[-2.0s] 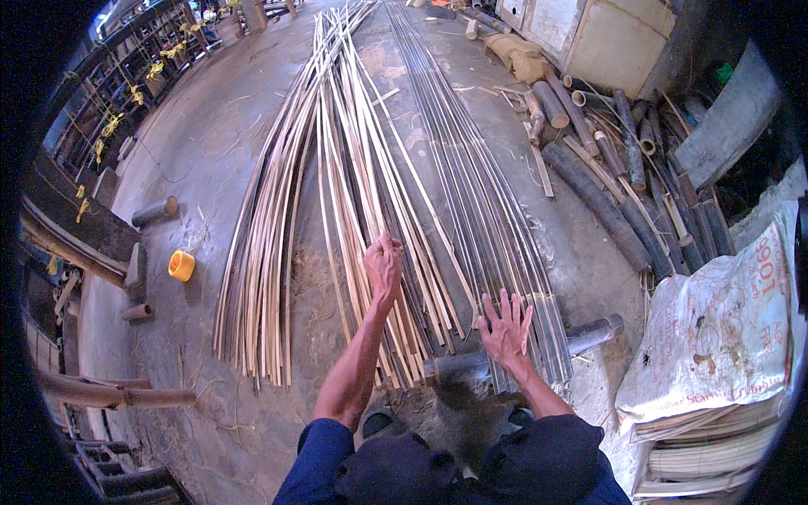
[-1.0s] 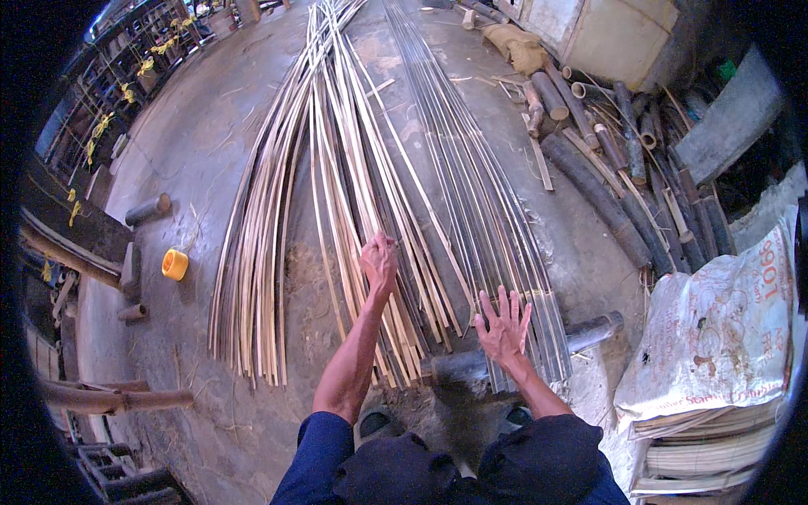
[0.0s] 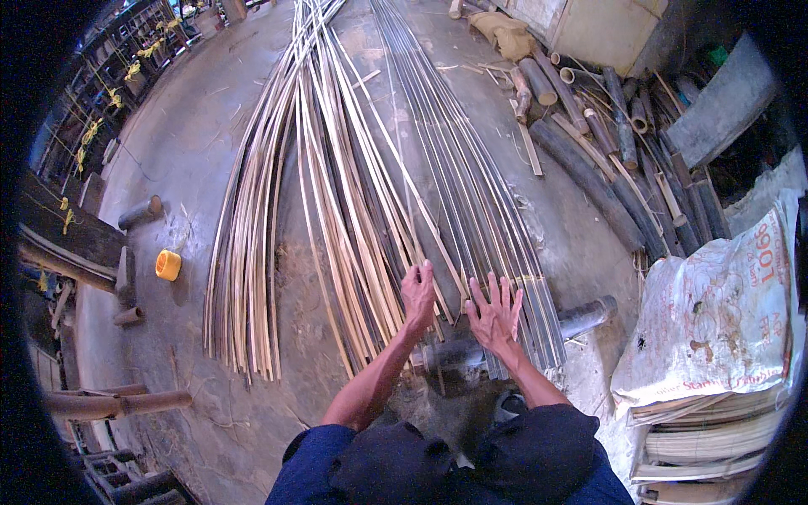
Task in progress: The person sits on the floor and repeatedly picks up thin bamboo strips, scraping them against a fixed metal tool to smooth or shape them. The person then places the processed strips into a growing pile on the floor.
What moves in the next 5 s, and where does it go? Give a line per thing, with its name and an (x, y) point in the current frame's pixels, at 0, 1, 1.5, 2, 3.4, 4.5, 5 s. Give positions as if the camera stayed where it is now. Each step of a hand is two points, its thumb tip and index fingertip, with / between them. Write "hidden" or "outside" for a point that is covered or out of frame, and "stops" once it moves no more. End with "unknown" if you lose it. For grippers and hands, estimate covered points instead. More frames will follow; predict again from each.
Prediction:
long thin bamboo strip: (407, 189) (235, 183) (229, 200) hidden hidden hidden hidden
long thin bamboo strip: hidden hidden hidden hidden (339, 172) (323, 176) hidden
left hand: (426, 265)/(433, 275) (230, 217)/(239, 228) (221, 244)/(221, 252) (347, 246)/(352, 240) (351, 221)/(367, 238) (333, 221)/(347, 237) (401, 251)/(399, 247)

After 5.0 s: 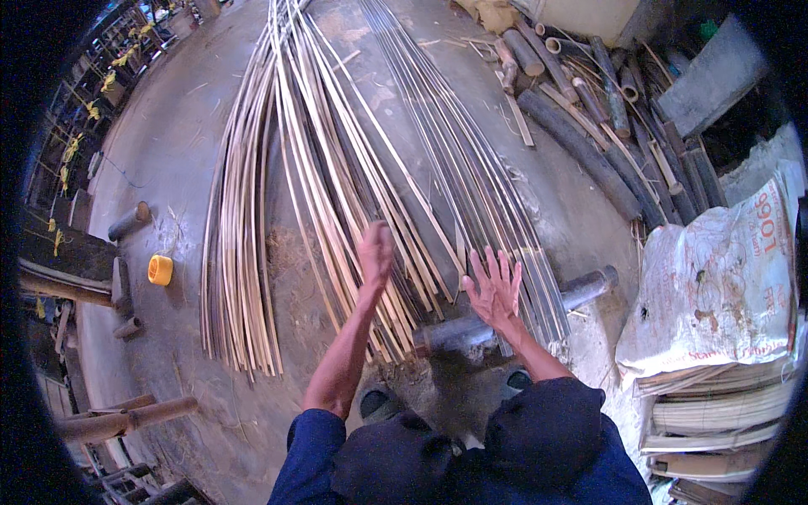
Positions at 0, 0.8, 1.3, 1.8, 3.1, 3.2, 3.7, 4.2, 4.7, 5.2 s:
long thin bamboo strip: hidden (357, 163) (265, 168) (223, 186) hidden hidden hidden hidden hidden hidden
long thin bamboo strip: hidden hidden hidden hidden (371, 161) (361, 161) (336, 145) (332, 161) hidden hidden
left hand: (387, 232)/(386, 228) (366, 247)/(381, 263) (259, 218)/(274, 234) (218, 241)/(220, 252) (391, 235)/(410, 250) (380, 231)/(401, 245) (348, 184)/(365, 202) (344, 190)/(358, 202) (434, 234)/(433, 231) (471, 251)/(473, 253)
right hand: (466, 280)/(474, 254) (464, 281)/(471, 254) (467, 279)/(473, 252) (469, 280)/(475, 253) (468, 277)/(481, 252) (469, 277)/(480, 253) (468, 277)/(479, 252) (468, 278)/(479, 254) (467, 278)/(478, 254) (472, 274)/(489, 249)

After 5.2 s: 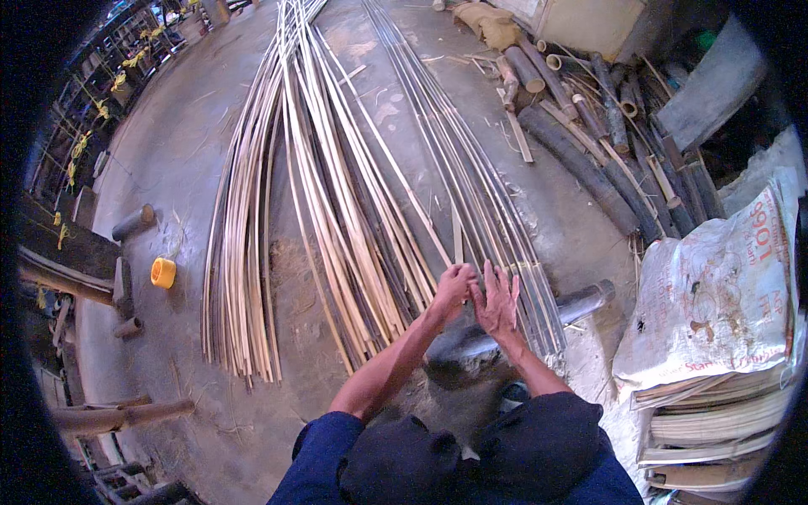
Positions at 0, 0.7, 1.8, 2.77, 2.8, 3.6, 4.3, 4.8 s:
long thin bamboo strip: (446, 183) (382, 180) (210, 201) hidden hidden hidden hidden hidden
long thin bamboo strip: hidden hidden hidden (449, 199) (442, 198) (342, 181) (305, 175) (308, 185)
left hand: (471, 265)/(474, 267) (408, 278)/(418, 282) (207, 242)/(208, 249) (472, 271)/(475, 279) (466, 271)/(471, 279) (357, 240)/(379, 257) (321, 227)/(338, 240) (328, 239)/(340, 249)
right hand: (472, 288)/(489, 263) (477, 286)/(492, 263) (478, 289)/(491, 267) (495, 294)/(503, 270) (495, 293)/(503, 270) (499, 288)/(507, 264) stops

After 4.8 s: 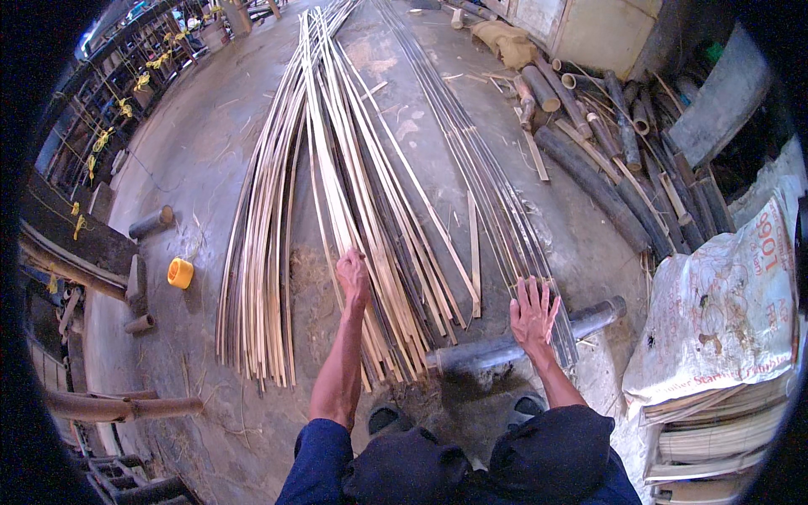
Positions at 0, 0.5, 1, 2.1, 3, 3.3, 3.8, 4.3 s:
long thin bamboo strip: hidden hidden (453, 202) (256, 198) hidden hidden hidden hidden
long thin bamboo strip: hidden hidden hidden hidden (482, 201) (445, 204) (400, 190) (371, 181)
left hand: (353, 249)/(364, 259) (450, 265)/(445, 261) (466, 281)/(478, 289) (253, 252)/(262, 268) (506, 274)/(504, 277) (455, 278)/(464, 284) (417, 266)/(435, 276) (378, 227)/(399, 239)

